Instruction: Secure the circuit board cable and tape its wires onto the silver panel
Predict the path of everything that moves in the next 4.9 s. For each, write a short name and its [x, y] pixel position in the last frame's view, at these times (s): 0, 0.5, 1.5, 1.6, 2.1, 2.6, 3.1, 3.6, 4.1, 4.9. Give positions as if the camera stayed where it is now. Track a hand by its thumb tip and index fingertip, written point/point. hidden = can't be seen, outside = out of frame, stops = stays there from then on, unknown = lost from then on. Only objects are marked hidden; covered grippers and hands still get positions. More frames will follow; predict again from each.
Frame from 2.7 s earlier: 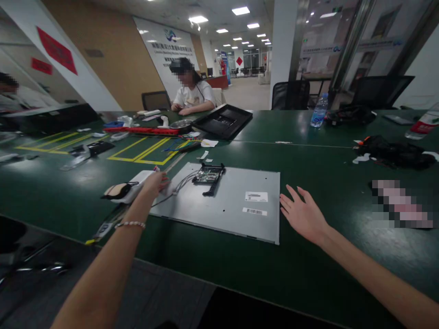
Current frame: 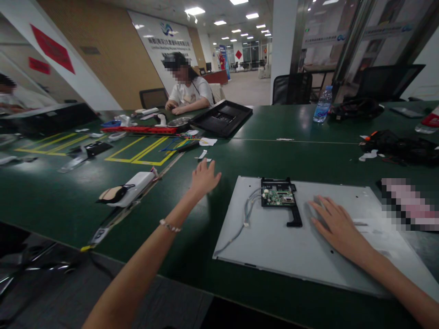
circuit board in black bracket with cable: [279, 196] [279, 196] [283, 194] [283, 194] [308, 214] [310, 217] stops
long white tape strip: [202, 155] [205, 153] [210, 167] [209, 167] [213, 174] [217, 179] [225, 181] stops
left hand: [219, 174]/[214, 162] [215, 158]/[208, 156] [221, 177]/[214, 173] [221, 177]/[215, 172] [224, 185]/[218, 179] [225, 191]/[218, 182] [276, 216]/[275, 194] [300, 235]/[303, 193] [286, 220]/[287, 185] [208, 184]/[209, 187]
right hand: [315, 221]/[310, 204] [315, 219]/[309, 202] [295, 208]/[289, 175] [292, 207]/[286, 174] [319, 230]/[314, 189] [328, 228]/[325, 193] [343, 227]/[337, 201] [343, 226]/[338, 200] [342, 226]/[337, 201] [342, 228]/[335, 203]

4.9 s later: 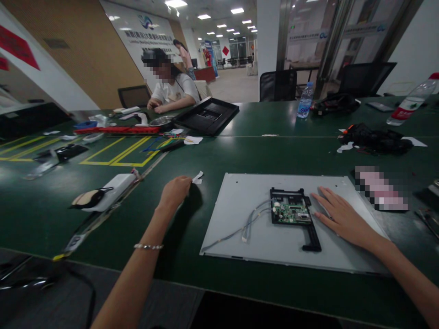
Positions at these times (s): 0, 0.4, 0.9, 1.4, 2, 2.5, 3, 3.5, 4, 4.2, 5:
short white tape strip: [198, 182] [199, 182] [197, 178] [231, 184] [286, 192] [281, 187] stops
long white tape strip: [197, 176] [197, 176] [197, 176] [197, 176] [197, 176] [197, 176] [197, 176] [197, 176] [197, 176] [195, 182] [226, 195]
left hand: [190, 184]/[192, 187] [201, 184]/[195, 184] [192, 181]/[193, 185] [227, 180]/[232, 180] [279, 194]/[285, 194] [275, 192]/[278, 183] [277, 200]/[279, 188] [278, 200]/[279, 186] [203, 173]/[196, 167] [189, 183]/[177, 185] [215, 183]/[215, 184]
right hand: [318, 217]/[312, 195] [317, 217]/[313, 195] [318, 216]/[313, 195] [317, 205]/[311, 185] [293, 195]/[286, 194] [291, 186]/[285, 185] [283, 189]/[278, 190] [283, 190]/[277, 191] [286, 187]/[280, 185] [290, 187]/[284, 184] [297, 206]/[284, 196]

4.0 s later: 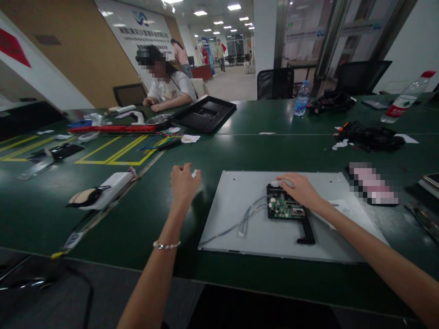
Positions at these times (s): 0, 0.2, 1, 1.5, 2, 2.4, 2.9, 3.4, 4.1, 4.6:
long white tape strip: [194, 174] [190, 178] [219, 187] [246, 218] [248, 217] [247, 215] [242, 213] [243, 232] [246, 234] [248, 216]
left hand: [200, 170]/[192, 165] [186, 181]/[173, 183] [211, 180]/[211, 181] [243, 208]/[242, 211] [237, 204]/[241, 198] [252, 232]/[257, 221] [248, 225]/[252, 216] [245, 227]/[247, 214] [246, 224]/[248, 213] [246, 221]/[245, 208]
right hand: [281, 183]/[275, 181] [285, 183]/[279, 181] [290, 201]/[278, 192] [265, 237]/[250, 228] [260, 246]/[251, 231] [261, 246]/[251, 230] [257, 275]/[251, 231] [258, 276]/[250, 237] [257, 276]/[251, 239] [257, 269]/[250, 233]

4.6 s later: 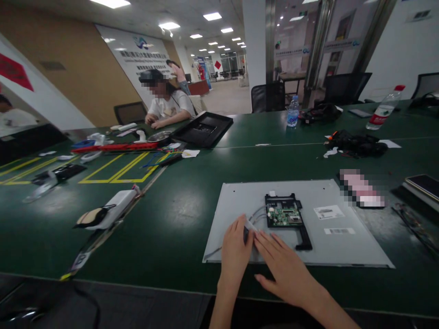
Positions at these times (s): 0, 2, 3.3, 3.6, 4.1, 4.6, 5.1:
silver metal panel: [285, 220] hidden [228, 213] [222, 212] [218, 210] [212, 207] [211, 207]
circuit board in black bracket with cable: [283, 212] [283, 212] [228, 206] [221, 205] [217, 203] [210, 199] [200, 186]
long white tape strip: [250, 226] [172, 196] stops
left hand: [249, 231]/[248, 219] [243, 229]/[241, 219] [238, 231]/[238, 221] [238, 232]/[238, 221] [230, 227]/[227, 213] [221, 210]/[215, 198] [210, 190]/[204, 186]

